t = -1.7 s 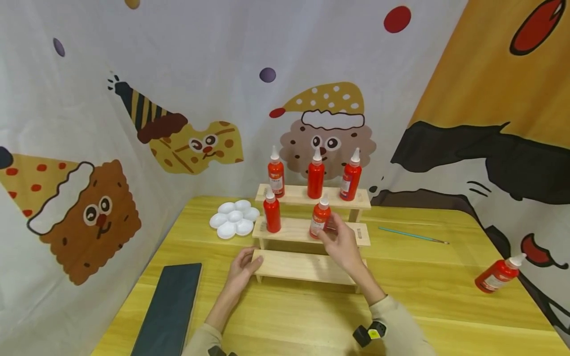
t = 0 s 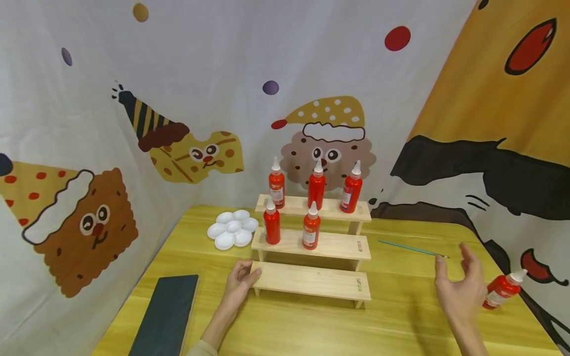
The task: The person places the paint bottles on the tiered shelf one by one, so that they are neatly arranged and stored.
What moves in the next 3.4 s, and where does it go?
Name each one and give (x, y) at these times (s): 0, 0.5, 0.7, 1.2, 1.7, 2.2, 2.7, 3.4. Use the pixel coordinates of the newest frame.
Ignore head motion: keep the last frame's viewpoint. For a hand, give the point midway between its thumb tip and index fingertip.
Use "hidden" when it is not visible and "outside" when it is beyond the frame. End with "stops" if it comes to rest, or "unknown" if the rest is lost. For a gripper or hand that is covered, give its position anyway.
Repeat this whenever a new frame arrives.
red paint bottle with white nozzle: (501, 291) (501, 291) (501, 291) (502, 289) (493, 288) (491, 289) (462, 267) (403, 243)
right hand: (454, 251) (534, 285) (535, 292) (508, 297) (494, 298) (487, 296) (454, 272) (395, 250)

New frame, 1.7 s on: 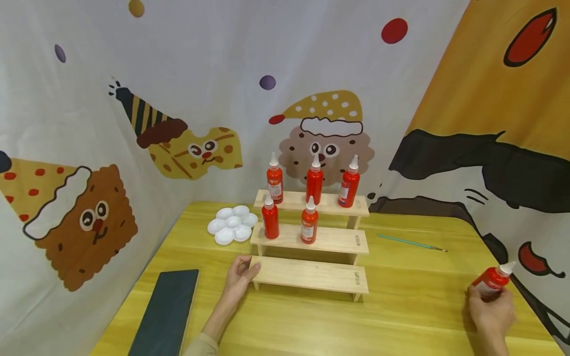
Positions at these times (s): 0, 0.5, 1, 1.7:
red paint bottle with white nozzle: (490, 282) (487, 282) (458, 261) (400, 238)
right hand: (491, 291) (484, 289) (452, 266) (392, 245)

